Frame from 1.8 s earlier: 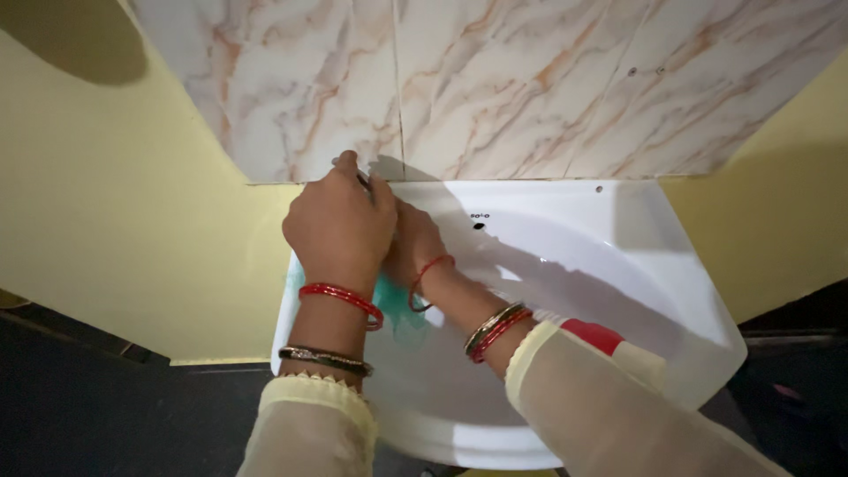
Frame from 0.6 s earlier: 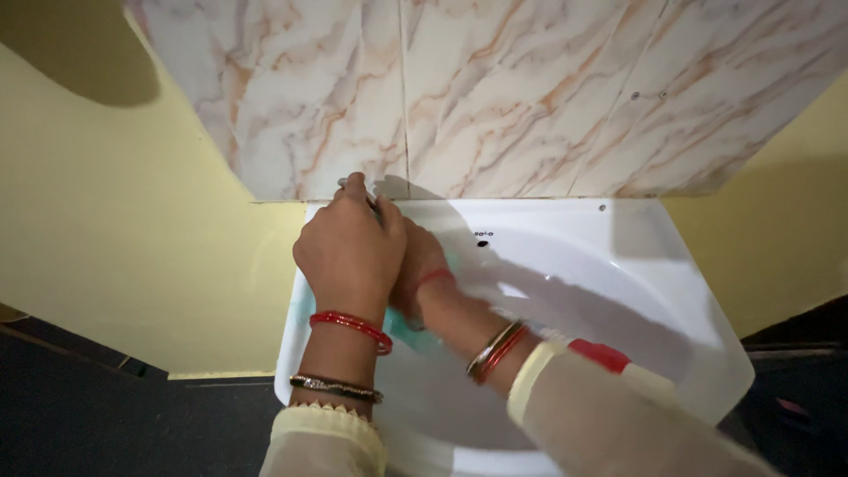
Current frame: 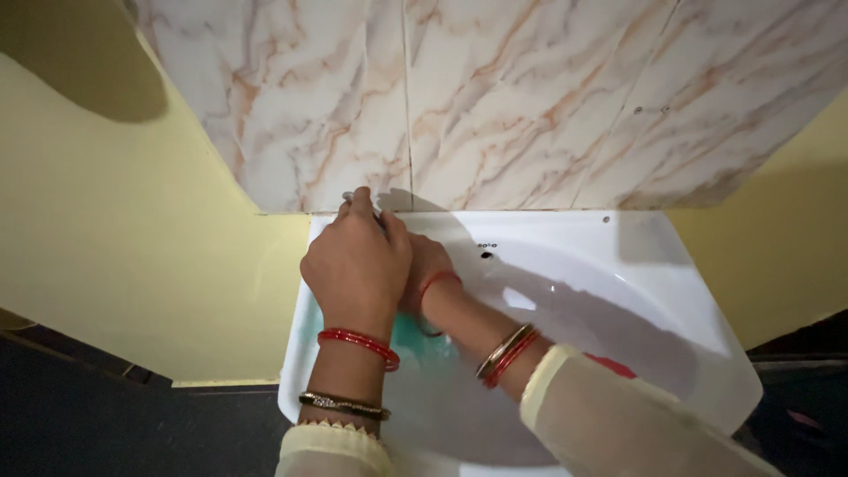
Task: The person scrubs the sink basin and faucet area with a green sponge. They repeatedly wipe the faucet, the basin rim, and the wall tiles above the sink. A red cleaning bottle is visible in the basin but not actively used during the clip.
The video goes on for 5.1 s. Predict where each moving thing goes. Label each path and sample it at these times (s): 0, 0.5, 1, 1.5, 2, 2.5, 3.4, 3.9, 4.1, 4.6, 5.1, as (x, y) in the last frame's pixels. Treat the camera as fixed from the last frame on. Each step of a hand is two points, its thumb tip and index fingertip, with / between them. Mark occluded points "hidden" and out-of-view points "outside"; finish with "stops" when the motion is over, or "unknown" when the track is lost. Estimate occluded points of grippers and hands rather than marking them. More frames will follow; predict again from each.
green mesh sponge: (404, 325) (417, 317) (414, 320) (421, 317) (448, 270) (425, 324) (420, 327) (427, 328) (436, 315) stops
right hand: (383, 280)/(386, 255) (375, 259)/(375, 240) (380, 266)/(388, 245) (372, 269)/(375, 240) (386, 279)/(387, 254) (373, 271)/(376, 251) (382, 281)/(393, 257) (383, 280)/(384, 254) (387, 272)/(391, 249) (404, 290)/(400, 258) (407, 287)/(413, 255)

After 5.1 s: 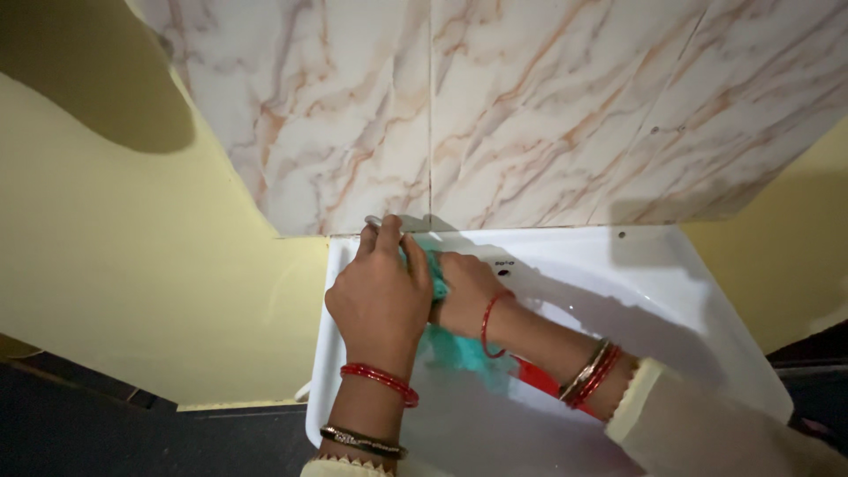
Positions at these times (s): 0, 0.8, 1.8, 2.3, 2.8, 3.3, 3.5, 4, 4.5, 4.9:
right hand: (422, 305)/(427, 273) (422, 313)/(436, 273) (417, 296)/(425, 262) (421, 291)/(429, 268) (425, 305)/(440, 281) (419, 296)/(427, 267) (418, 284)/(424, 260) (425, 301)/(434, 273) stops

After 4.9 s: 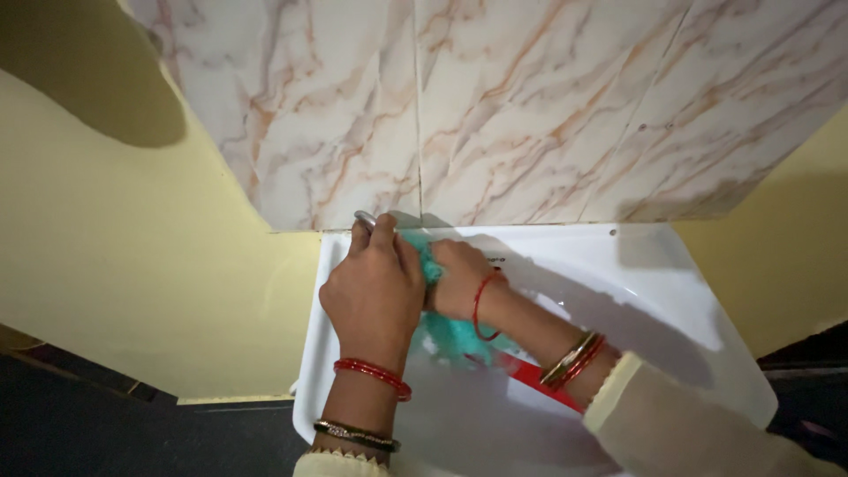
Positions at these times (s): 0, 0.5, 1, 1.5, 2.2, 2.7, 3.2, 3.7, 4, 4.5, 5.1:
green mesh sponge: (448, 321) (457, 322) (421, 368) (349, 283) (359, 277) (372, 314) (450, 248) (436, 257) (439, 257) (446, 233) (419, 226)
left hand: (398, 237)/(388, 220) (397, 235)/(389, 219) (351, 284)/(324, 262) (305, 290)/(290, 264) (301, 292)/(299, 282) (301, 294)/(298, 281) (359, 325)/(329, 276) (382, 310)/(336, 263) (387, 305)/(344, 260) stops
right hand: (420, 297)/(433, 269) (422, 308)/(437, 284) (422, 394)/(402, 317) (353, 322)/(329, 252) (354, 327)/(350, 310) (379, 356)/(363, 338) (467, 273)/(428, 223) (446, 296)/(399, 268) (439, 293)/(403, 266) (440, 254)/(401, 232) (399, 241)/(381, 226)

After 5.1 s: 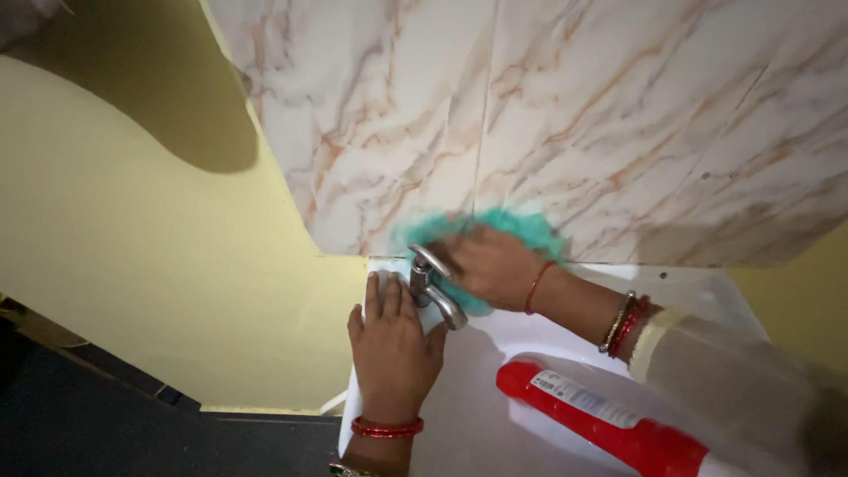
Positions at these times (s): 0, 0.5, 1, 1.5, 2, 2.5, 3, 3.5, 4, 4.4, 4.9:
green mesh sponge: (477, 252) (452, 226) (474, 241) (490, 256) (502, 260) (533, 259) (543, 260) (566, 252) (585, 247) (617, 234) (608, 250)
left hand: (442, 328)/(401, 281) (443, 326)/(401, 279) (445, 323)/(403, 276) (444, 321)/(399, 269) (442, 323)/(401, 267) (439, 321)/(401, 271) (455, 315)/(395, 242) (493, 293)/(490, 227) (498, 283)/(509, 216) (504, 286)/(507, 238) (501, 290)/(507, 256)
right hand: (457, 265)/(440, 250) (443, 247)/(410, 234) (462, 255)/(436, 242) (479, 263)/(461, 258) (495, 267)/(465, 257) (520, 267)/(489, 256) (539, 268)/(504, 252) (561, 260)/(526, 243) (578, 261)/(555, 234) (593, 253)/(575, 221) (601, 271)/(574, 241)

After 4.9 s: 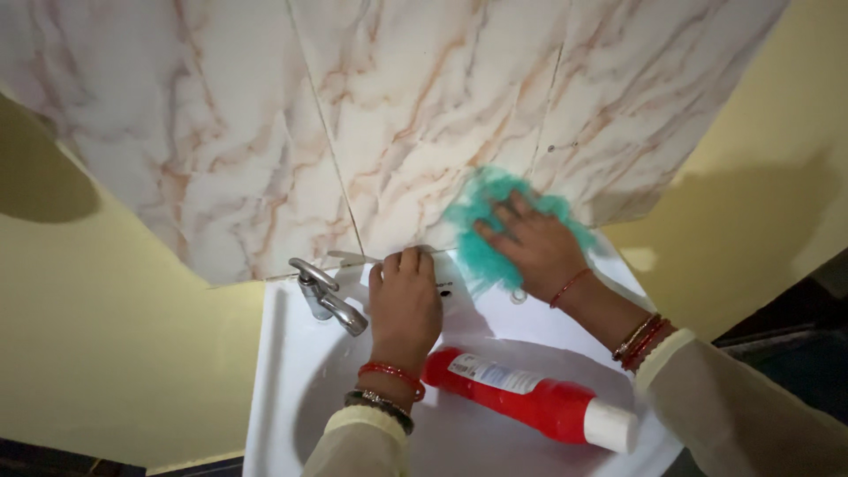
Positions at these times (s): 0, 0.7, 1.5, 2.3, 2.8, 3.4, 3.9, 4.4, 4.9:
green mesh sponge: (510, 228) (528, 223) (530, 223) (570, 210) (570, 196) (544, 205) (510, 195) (488, 181) (471, 200)
left hand: (425, 286)/(424, 253) (425, 280)/(420, 269) (437, 288)/(407, 271) (482, 283)/(480, 268) (488, 282)/(484, 274) (476, 285)/(476, 258) (423, 272)/(422, 265) (422, 266)/(421, 248) (435, 298)/(425, 281)
right hand: (509, 248)/(480, 226) (516, 243)/(487, 216) (518, 242)/(491, 224) (555, 231)/(530, 212) (554, 219)/(529, 197) (527, 228)/(504, 209) (495, 209)/(470, 188) (472, 211)/(447, 193) (456, 211)/(433, 199)

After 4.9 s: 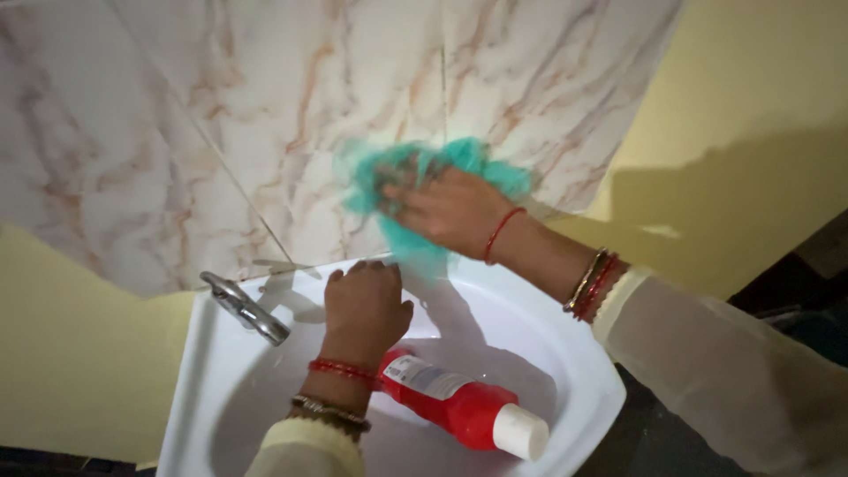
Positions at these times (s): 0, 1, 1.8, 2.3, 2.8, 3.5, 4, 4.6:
green mesh sponge: (428, 199) (352, 192) (322, 224) (300, 207) (301, 199) (319, 214) (348, 210) (376, 232)
left hand: (400, 304)/(389, 286) (288, 279)/(285, 261) (286, 286)/(254, 247) (289, 283)/(266, 257) (282, 290)/(250, 245) (283, 295)/(256, 243) (282, 299)/(256, 241) (280, 300)/(266, 245)
right hand: (412, 211)/(388, 199) (343, 226)/(306, 212) (311, 241)/(288, 236) (293, 234)/(258, 227) (291, 229)/(250, 215) (305, 234)/(278, 224) (338, 233)/(305, 225) (375, 258)/(331, 251)

